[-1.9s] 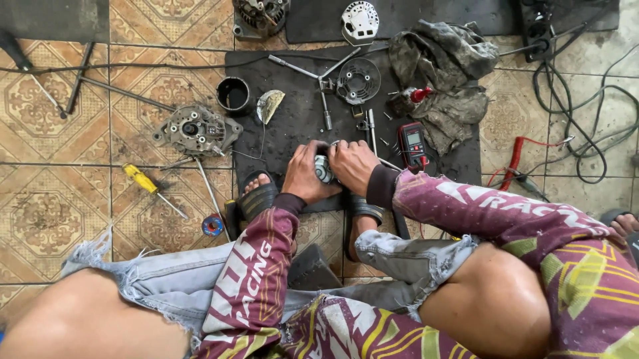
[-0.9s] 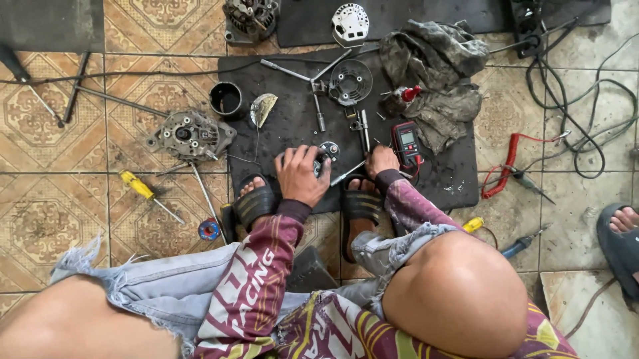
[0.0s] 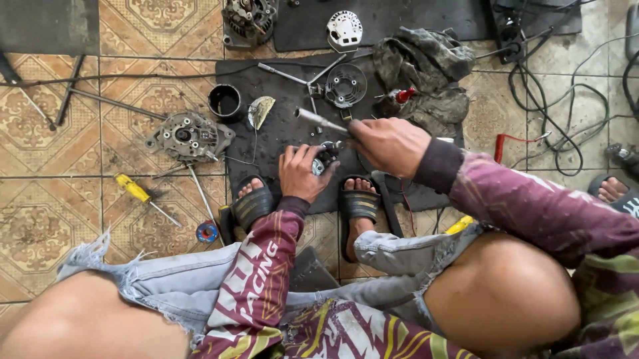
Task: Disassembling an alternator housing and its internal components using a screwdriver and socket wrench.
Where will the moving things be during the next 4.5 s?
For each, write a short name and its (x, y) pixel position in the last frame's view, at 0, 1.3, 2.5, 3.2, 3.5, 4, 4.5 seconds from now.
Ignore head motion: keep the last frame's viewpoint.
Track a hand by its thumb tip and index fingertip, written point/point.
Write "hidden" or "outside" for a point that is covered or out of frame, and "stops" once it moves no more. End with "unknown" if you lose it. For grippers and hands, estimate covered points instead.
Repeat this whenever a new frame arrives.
chrome cross-handle socket wrench: (367, 138) (333, 136) (341, 139) (325, 144) (336, 142) (327, 138) (323, 149)
left hand: (337, 165)/(323, 152) (330, 158)/(319, 150) (328, 159)/(317, 152) (322, 162)/(317, 150) (327, 160)/(317, 152) (329, 159)/(317, 153) (326, 164)/(319, 154)
right hand: (356, 141)/(361, 136) (334, 132)/(327, 127) (338, 138)/(341, 148) (331, 138)/(333, 126) (332, 143)/(346, 144) (334, 143)/(339, 145) (326, 146)/(347, 148)

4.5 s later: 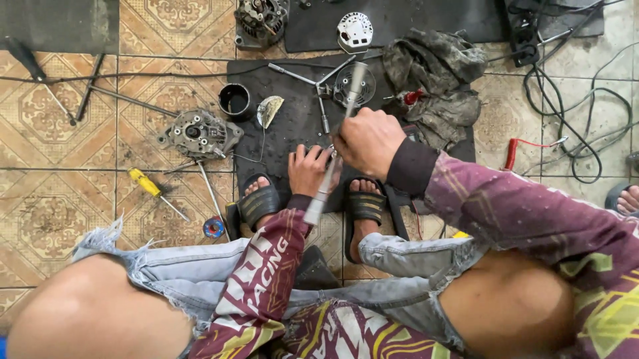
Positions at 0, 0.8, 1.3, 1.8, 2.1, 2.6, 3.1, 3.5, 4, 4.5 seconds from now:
chrome cross-handle socket wrench: (337, 145) (352, 142) (344, 148) (342, 137) (333, 145) (346, 142) (335, 143) (348, 136) (345, 132) (330, 138)
right hand: (340, 143)/(360, 146) (348, 151)/(352, 149) (345, 154)/(347, 158) (343, 146)/(343, 146) (351, 140)/(360, 139) (347, 150)/(370, 155) (335, 140)/(363, 147) (348, 155)/(351, 152) (354, 146)/(346, 142) (341, 141)/(340, 145)

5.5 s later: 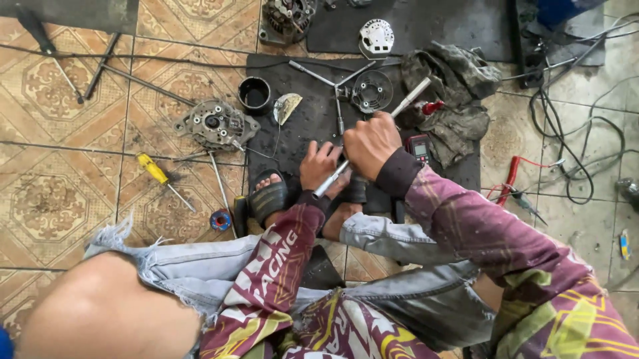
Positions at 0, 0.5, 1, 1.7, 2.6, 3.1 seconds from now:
chrome cross-handle socket wrench: (372, 139) (379, 134) (372, 142) (373, 149) (369, 141) (408, 157)
left hand: (349, 170)/(342, 152) (351, 160)/(342, 156) (350, 164)/(343, 151) (350, 166)/(343, 156) (346, 174)/(344, 150) (343, 192)/(340, 155)
right hand: (346, 144)/(359, 148) (362, 146)/(368, 147) (349, 145)/(362, 152) (353, 161)/(362, 160) (340, 151)/(349, 156) (380, 163)/(392, 163)

